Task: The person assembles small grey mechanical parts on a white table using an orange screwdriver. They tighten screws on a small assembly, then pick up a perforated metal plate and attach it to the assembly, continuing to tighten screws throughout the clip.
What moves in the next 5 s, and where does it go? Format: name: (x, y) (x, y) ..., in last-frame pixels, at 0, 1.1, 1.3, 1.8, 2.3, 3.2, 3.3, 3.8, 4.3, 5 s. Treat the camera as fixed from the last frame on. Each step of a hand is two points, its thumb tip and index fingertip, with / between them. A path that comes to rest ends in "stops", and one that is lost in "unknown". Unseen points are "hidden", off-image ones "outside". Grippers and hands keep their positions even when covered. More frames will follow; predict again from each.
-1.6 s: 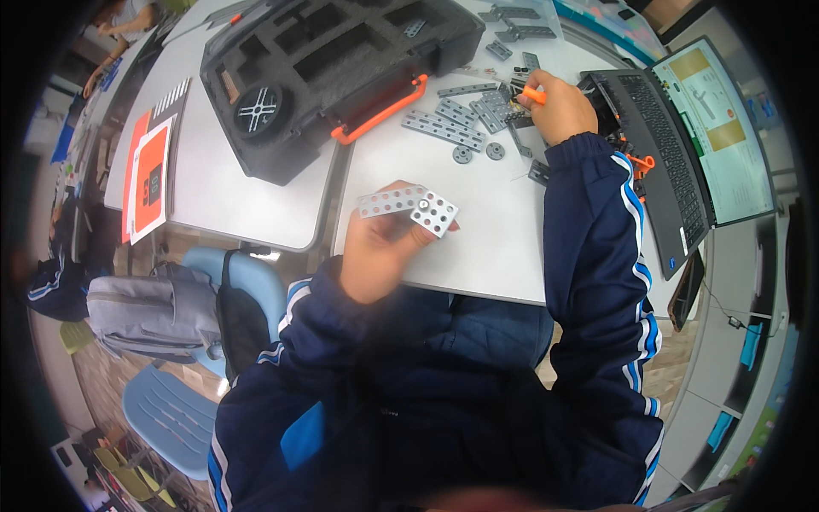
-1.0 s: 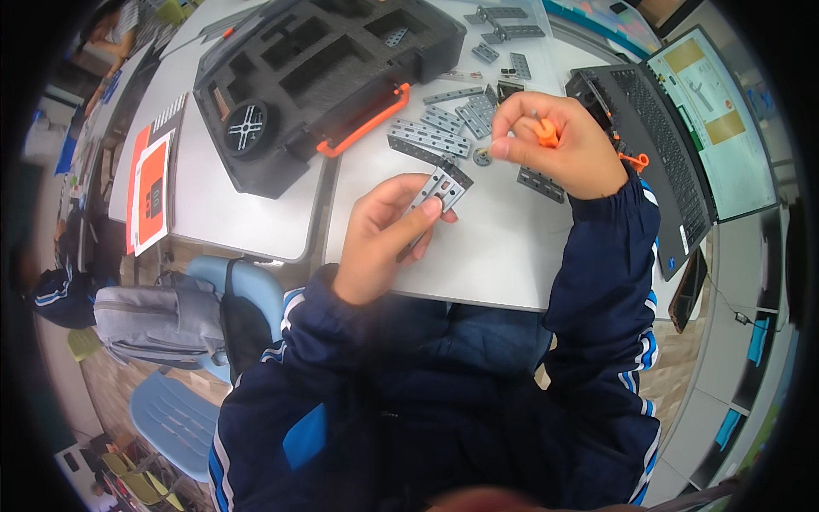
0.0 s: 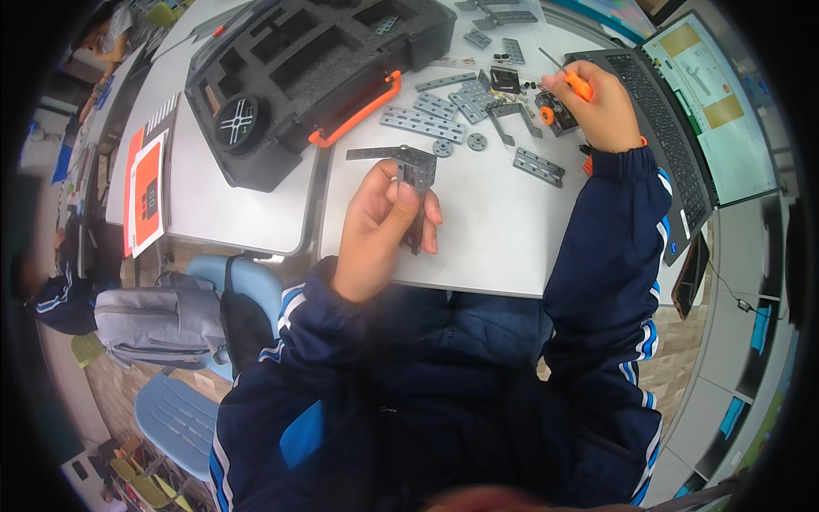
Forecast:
orange screwdriver: (575, 82) (619, 73) (615, 72) (618, 69) (595, 72) (547, 99) (547, 100) (529, 113) (533, 99) (526, 116)
grey perforated plate assembly: (415, 173) (526, 48) (524, 52) (534, 58) (455, 35) (446, 56) (446, 57) (446, 58) (430, 57) (428, 57)
small silver screw: (536, 84) hidden hidden hidden (545, 49) (492, 86) (492, 87) (488, 85) hidden hidden
left hand: (410, 184)/(425, 172) (508, 61)/(503, 53) (509, 63)/(507, 52) (503, 70)/(508, 56) (488, 63)/(475, 68) (485, 82)/(469, 82) (485, 84)/(469, 83) (484, 85)/(467, 85) (485, 82)/(450, 79) (486, 79)/(447, 82)
right hand: (544, 81)/(559, 90) (594, 51)/(602, 66) (593, 49)/(599, 66) (596, 48)/(601, 61) (557, 54)/(554, 61) (504, 89)/(514, 84) (504, 89)/(515, 83) (501, 92)/(515, 85) (496, 88)/(509, 85) (495, 96)/(497, 73)

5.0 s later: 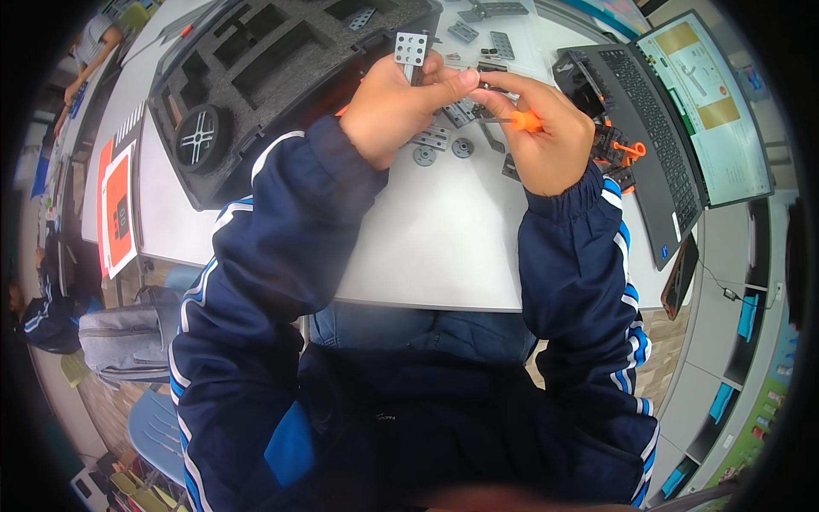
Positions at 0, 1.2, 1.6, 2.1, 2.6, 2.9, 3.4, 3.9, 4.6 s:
orange screwdriver: (520, 122) (554, 127) (544, 124) (535, 125) (553, 114) (566, 116) (574, 100) (573, 102) (585, 73)
grey perforated plate assembly: (409, 55) (470, 90) (465, 86) (459, 84) (473, 86) (471, 89) (480, 83) (474, 78) (476, 78)
small silver screw: hidden hidden (485, 87) (480, 90) (497, 83) (504, 80) (507, 72) stops
left hand: (475, 79)/(431, 82) (507, 111)/(458, 96) (491, 110)/(460, 88) (468, 102)/(446, 81) (502, 121)/(474, 89) (502, 125)/(476, 102) (497, 102)/(503, 87) (488, 98)/(491, 77) (494, 93)/(499, 78)
right hand: (485, 99)/(489, 74) (506, 90)/(503, 67) (499, 93)/(496, 75) (495, 98)/(494, 80) (511, 87)/(509, 68) (509, 94)/(503, 74) (512, 83)/(507, 68) (511, 84)/(503, 66) (600, 56)/(560, 30)

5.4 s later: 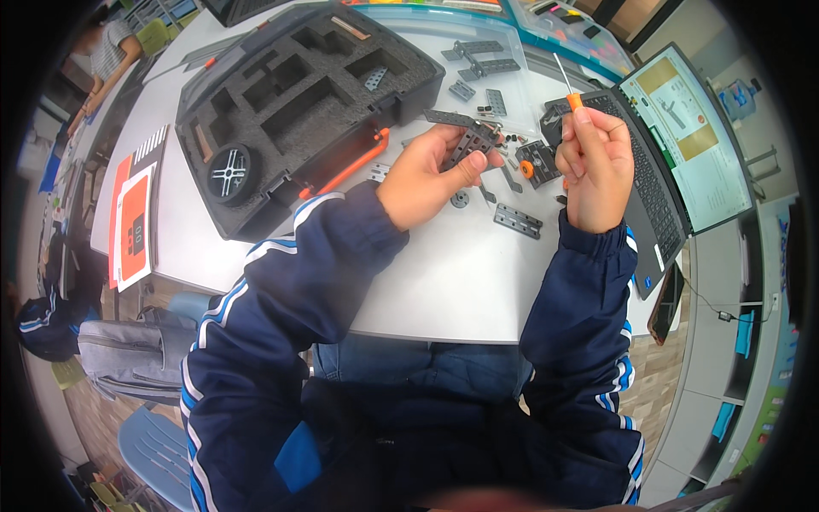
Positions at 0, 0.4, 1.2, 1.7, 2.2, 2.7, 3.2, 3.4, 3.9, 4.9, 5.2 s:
orange screwdriver: (575, 101) (580, 116) (574, 134) (568, 128) (561, 130) (554, 135) (542, 127) stops
grey perforated plate assembly: (472, 140) (477, 149) (482, 166) (481, 165) (479, 165) (474, 153) (459, 138) (463, 144) stops
small silver screw: (498, 131) (505, 140) (510, 167) (507, 160) (505, 159) hidden hidden hidden hidden hidden hidden
left hand: (491, 156)/(495, 137) (493, 167)/(502, 149) (499, 184)/(505, 169) (501, 185)/(498, 160) (499, 187)/(491, 161) (477, 169)/(477, 134) (467, 160)/(454, 136) (469, 160)/(459, 140) (467, 159)/(454, 142) (467, 162)/(457, 135) (465, 158)/(462, 142)
right hand: (581, 115)/(582, 110) (610, 112)/(586, 98) (594, 110)/(571, 114) (573, 117)/(575, 86) (595, 114)/(573, 99) (586, 118)/(584, 121) (572, 118)/(558, 113) (568, 116)/(561, 117) (569, 122)/(553, 114) stops

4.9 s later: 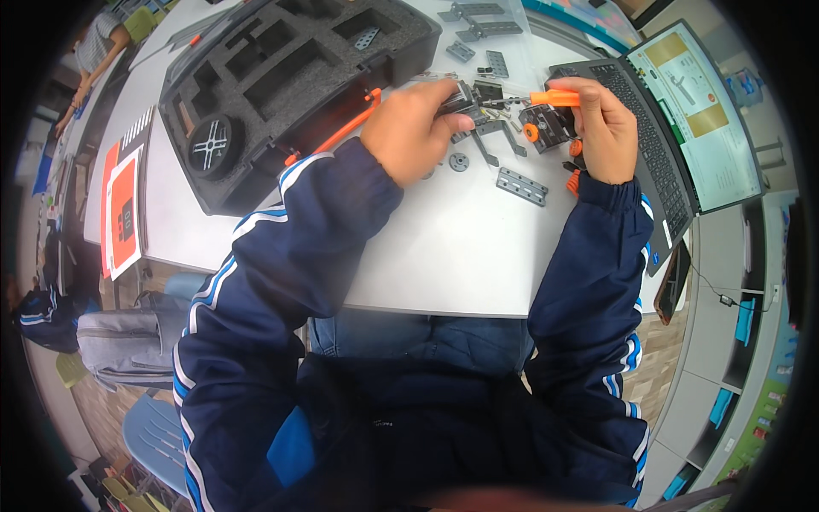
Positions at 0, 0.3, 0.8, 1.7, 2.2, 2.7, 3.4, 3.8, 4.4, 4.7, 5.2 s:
orange screwdriver: (545, 99) (548, 93) (556, 110) (560, 122) (566, 97) (566, 103) (568, 95) (576, 102) (571, 111) (582, 101) (585, 103)
grey perforated plate assembly: (458, 100) (457, 105) (473, 121) (476, 128) (472, 122) (479, 130) (479, 125) (486, 138) stops
left hand: (467, 123)/(455, 96) (464, 120)/(461, 103) (470, 137)/(474, 116) (485, 151)/(474, 125) (486, 137)/(499, 140) (496, 148)/(502, 138) (495, 140)/(500, 135) (503, 146)/(520, 156) (507, 159)/(495, 137) (509, 143)/(521, 150) (515, 156)/(518, 144)
right hand: (581, 80)/(557, 81) (580, 83)/(560, 78) (576, 82)/(573, 105) (585, 77)/(575, 121) (612, 82)/(570, 66) (595, 77)/(580, 91) (610, 76)/(566, 61) (620, 79)/(577, 68) (598, 79)/(587, 82) (630, 86)/(589, 56) (623, 88)/(594, 72)

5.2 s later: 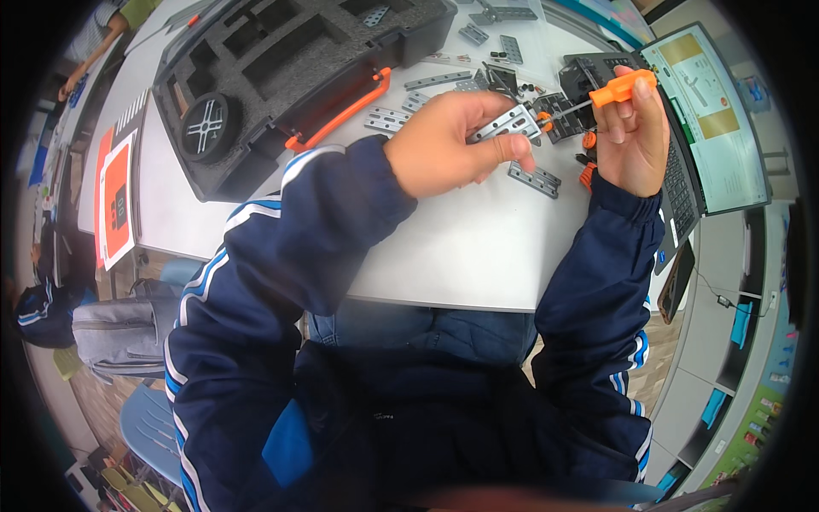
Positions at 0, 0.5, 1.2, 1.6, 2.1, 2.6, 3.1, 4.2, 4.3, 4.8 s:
orange screwdriver: (605, 96) (588, 91) (604, 92) (586, 90) (584, 81) (598, 93) (606, 105) (581, 96) (583, 100) (598, 108)
grey perforated plate assembly: (508, 125) (500, 103) (507, 127) (498, 117) (495, 107) (500, 135) (504, 146) (497, 114) (496, 120) (507, 136)
left hand: (534, 145)/(535, 133) (502, 127)/(506, 88) (523, 127)/(541, 144) (515, 137)/(512, 101) (509, 122)/(515, 115) (509, 118)/(534, 146) (509, 130)/(535, 169) (512, 143)/(499, 106) (515, 140)/(509, 117) (518, 136)/(533, 158)
right hand: (646, 85)/(616, 65) (620, 76)/(606, 84) (646, 83)/(611, 57) (616, 75)/(602, 83) (631, 78)/(623, 68) (648, 94)/(631, 54) (657, 107)/(639, 72) (612, 73)/(615, 82) (615, 72)/(616, 78) (654, 82)/(605, 71)

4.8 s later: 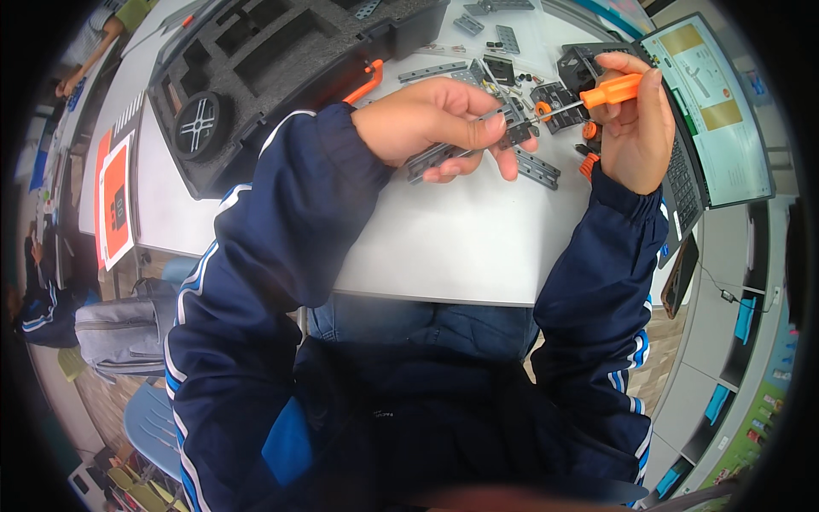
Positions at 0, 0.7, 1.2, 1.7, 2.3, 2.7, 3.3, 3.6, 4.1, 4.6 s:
orange screwdriver: (596, 96) (590, 117) (585, 108) (588, 107) (584, 95) (570, 83) (587, 88) (590, 90) (568, 74) (595, 88)
grey perforated plate assembly: (503, 125) (501, 131) (495, 122) (495, 122) (494, 111) (493, 89) (481, 101) (489, 128) (490, 89) (497, 136)
left hand: (513, 125)/(530, 148) (519, 145)/(525, 157) (516, 141)/(521, 142) (512, 132)/(524, 145) (511, 125)/(516, 134) (485, 110)/(484, 73) (498, 116)/(508, 118) (502, 126)/(519, 151) (489, 112)/(473, 86) (507, 124)/(530, 155)
right hand: (654, 69)/(603, 58) (631, 65)/(595, 85) (620, 61)/(589, 86) (619, 77)/(601, 86) (605, 69)/(588, 64) (590, 64)/(576, 62) (659, 92)/(603, 61) (642, 75)/(593, 53) (603, 59)/(577, 64) (650, 75)/(603, 44)

